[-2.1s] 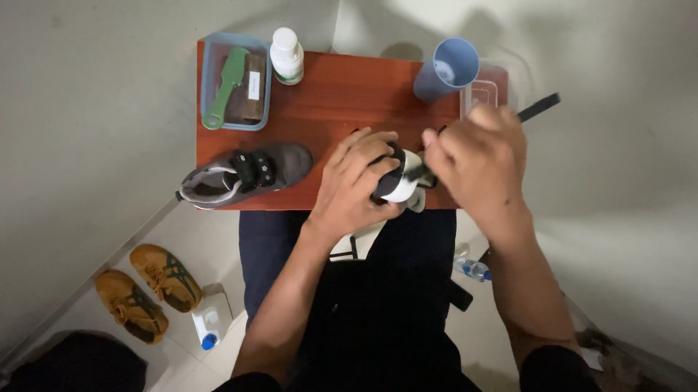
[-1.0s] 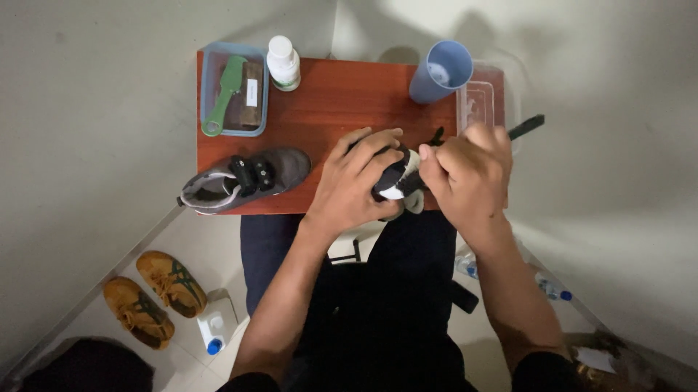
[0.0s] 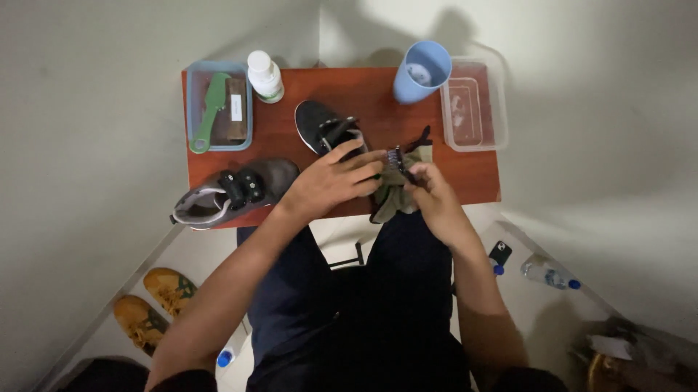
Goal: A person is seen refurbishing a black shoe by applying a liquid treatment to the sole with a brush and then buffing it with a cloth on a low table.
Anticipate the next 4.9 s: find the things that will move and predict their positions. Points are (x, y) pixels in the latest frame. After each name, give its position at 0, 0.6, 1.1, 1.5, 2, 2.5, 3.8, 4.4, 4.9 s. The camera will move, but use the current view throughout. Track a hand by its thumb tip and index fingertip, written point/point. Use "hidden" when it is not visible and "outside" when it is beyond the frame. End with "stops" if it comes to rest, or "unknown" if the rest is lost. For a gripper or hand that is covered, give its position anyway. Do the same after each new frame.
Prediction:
black shoe with white sole: (332, 135) (333, 144) (333, 144) (333, 144) (333, 144) (333, 144) (351, 149) (368, 140) (373, 138)
black long-handled brush: (406, 172) (420, 165) (489, 145) (488, 146) (482, 133) stops
olive cloth with black trim: (401, 185) (413, 183) (421, 167) (416, 166) (443, 160) (467, 163) (409, 185) (422, 171) (412, 170)
left hand: (375, 170)/(376, 179) (407, 196)/(404, 174) (461, 175)/(461, 154) (435, 167)/(435, 160) (435, 167)/(441, 155) (440, 196)/(452, 165) (385, 162)/(388, 138) (395, 132)/(380, 112) (405, 121)/(377, 108)
right hand: (413, 191)/(406, 174) (421, 180)/(420, 163) (488, 157)/(488, 137) (480, 148)/(477, 133) (452, 183)/(467, 148) (482, 170)/(484, 158) (414, 166)/(412, 142) (395, 175)/(397, 148) (393, 187)/(389, 167)

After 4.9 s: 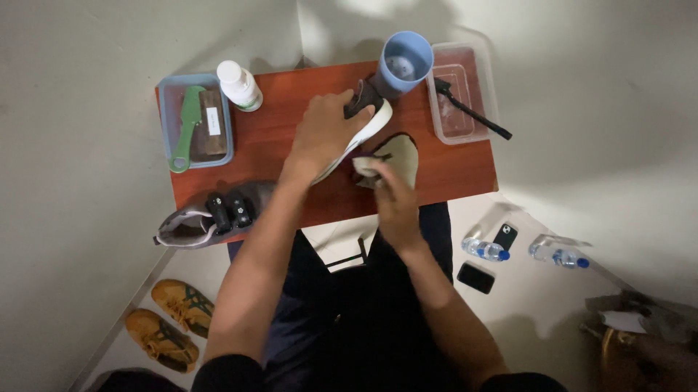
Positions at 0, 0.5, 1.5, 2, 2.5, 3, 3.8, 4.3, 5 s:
black shoe with white sole: (351, 128) (356, 130) (330, 162) (333, 148) (338, 146) (330, 138) (354, 143) (338, 162) (315, 133)
olive cloth with black trim: (390, 163) (408, 151) (368, 162) (366, 143) (366, 146) (364, 161) (424, 158) (408, 164) (402, 167)
left hand: (380, 110)/(352, 96) (359, 128)/(349, 88) (342, 194)/(333, 144) (347, 154)/(349, 111) (349, 150)/(349, 109) (329, 139)/(323, 102) (374, 167)/(377, 140) (355, 196)/(374, 188) (354, 184)/(351, 184)
right hand: (376, 180)/(370, 160) (434, 144)/(437, 118) (377, 161)/(370, 135) (357, 175)/(346, 165) (360, 178)/(345, 171) (351, 190)/(337, 180) (466, 145)/(476, 123) (409, 169)/(432, 137) (359, 192)/(355, 165)

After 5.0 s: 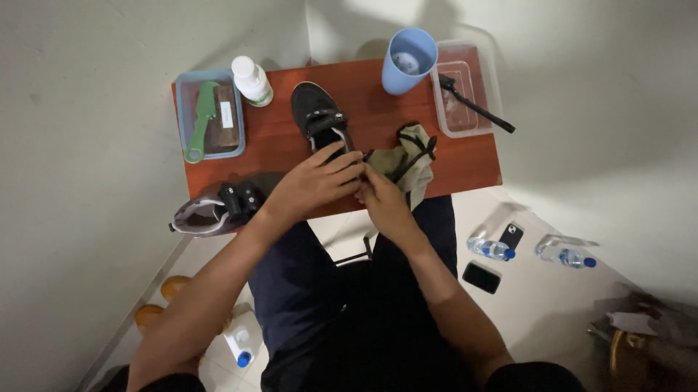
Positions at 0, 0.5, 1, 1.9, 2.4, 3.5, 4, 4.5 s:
black shoe with white sole: (324, 128) (319, 131) (319, 131) (302, 139) (316, 136) (330, 140) (349, 132) (349, 130)
olive cloth with black trim: (407, 163) (418, 162) (419, 163) (397, 165) (397, 165) (415, 154) (404, 164) (427, 160)
left hand: (360, 178)/(357, 178) (364, 182)/(364, 172) (377, 176)/(381, 166) (299, 172)/(281, 145) (335, 195)/(312, 155) (326, 172)/(290, 141) (339, 174)/(330, 161) (421, 163)/(418, 147)
right hand: (364, 188)/(361, 162) (368, 182)/(366, 156) (382, 180)/(377, 150) (320, 166)/(344, 134) (329, 159)/(331, 140) (363, 162)/(367, 153) (427, 145)/(426, 144) (477, 121)/(476, 116)

